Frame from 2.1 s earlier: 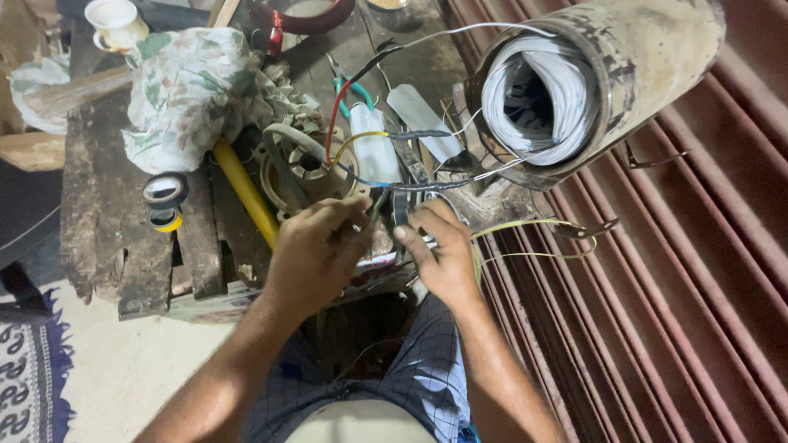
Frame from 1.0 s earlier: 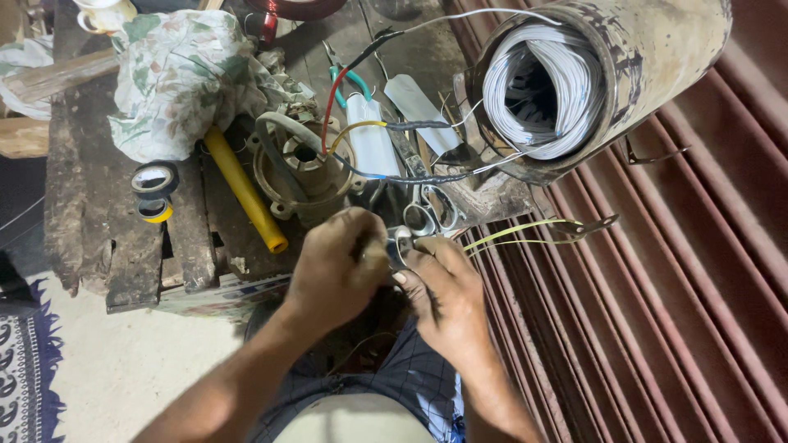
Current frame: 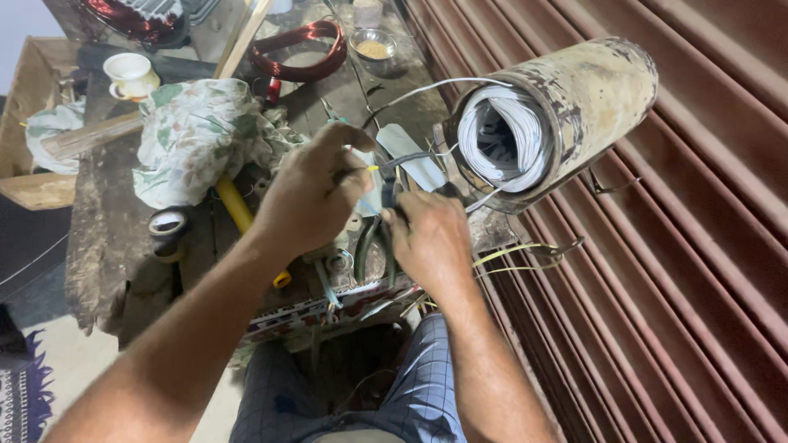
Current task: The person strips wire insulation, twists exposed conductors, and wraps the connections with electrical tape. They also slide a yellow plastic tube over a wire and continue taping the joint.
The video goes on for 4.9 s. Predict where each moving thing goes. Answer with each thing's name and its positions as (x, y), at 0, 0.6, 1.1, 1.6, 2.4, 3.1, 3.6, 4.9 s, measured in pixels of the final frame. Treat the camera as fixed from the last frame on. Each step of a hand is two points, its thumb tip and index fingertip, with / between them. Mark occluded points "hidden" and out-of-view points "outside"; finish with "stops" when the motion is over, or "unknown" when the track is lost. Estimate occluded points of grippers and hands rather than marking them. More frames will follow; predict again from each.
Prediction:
black electrical tape roll: (389, 193) (374, 194) (378, 201) (377, 164) (385, 190) (398, 203) (381, 155) (390, 169)
yellow and white wire with taped splice: (401, 160) (396, 170) (406, 175) (405, 167) (409, 169) (412, 175) (413, 165) (411, 165)
left hand: (358, 175)/(368, 139) (360, 180)/(368, 153) (355, 190)/(373, 162) (375, 161)/(357, 198) (380, 177)/(371, 173) (357, 192)/(394, 166) (362, 205)/(358, 198) (356, 193)/(374, 176)
right hand: (386, 214)/(398, 210) (372, 207)/(376, 197) (377, 232)/(380, 207) (415, 181)/(412, 190) (389, 183)/(380, 164) (410, 198)/(390, 196) (385, 161)/(387, 149) (392, 185)/(388, 185)

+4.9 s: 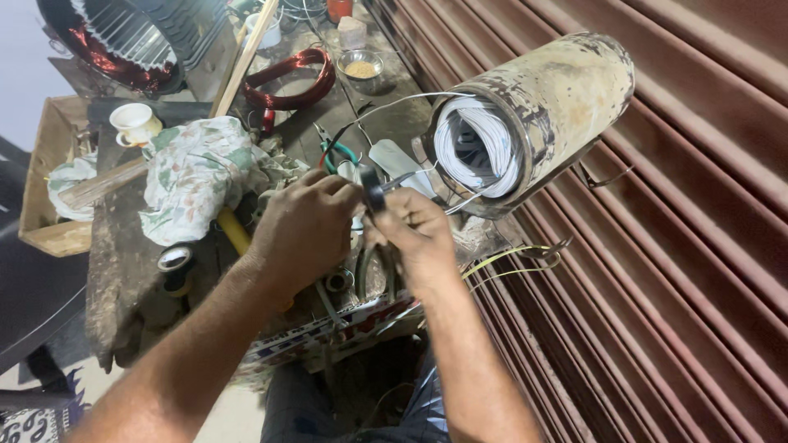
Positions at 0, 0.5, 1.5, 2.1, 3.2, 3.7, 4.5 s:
black electrical tape roll: (372, 190) (372, 195) (383, 202) (378, 201) (390, 194) (376, 172) (394, 206)
left hand: (341, 216)/(357, 197) (345, 210)/(358, 199) (350, 200)/(362, 189) (348, 209)/(362, 197) (350, 203)/(362, 191) (349, 201)/(362, 193) (368, 183)/(369, 174)
right hand: (374, 205)/(372, 204) (380, 167)/(355, 166) (401, 219)/(381, 205) (385, 169)/(360, 165) (409, 208)/(387, 202) (376, 157)/(368, 151) (401, 189)/(383, 197)

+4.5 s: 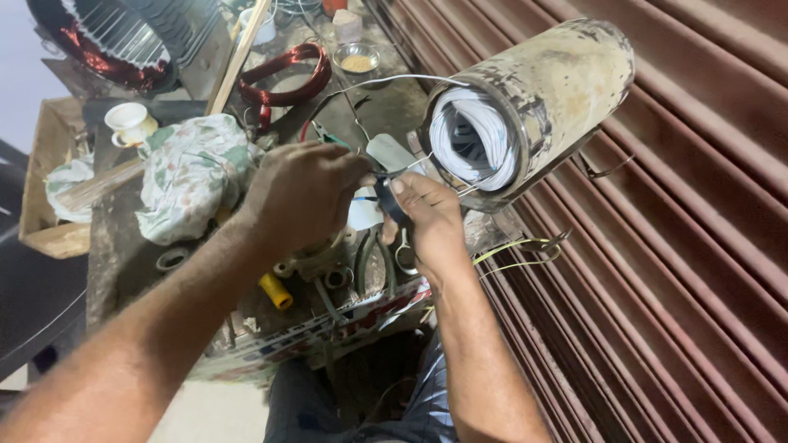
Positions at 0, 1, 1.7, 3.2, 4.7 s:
black electrical tape roll: (390, 201) (378, 143) (387, 191) (396, 187) (405, 185)
left hand: (363, 178)/(364, 169) (353, 195)/(363, 179) (377, 171)/(375, 170) (371, 172)/(375, 160) (371, 158)/(384, 154)
right hand: (397, 184)/(379, 192) (386, 162)/(391, 164) (398, 177)/(380, 178) (412, 171)/(386, 165) (412, 184)/(398, 176)

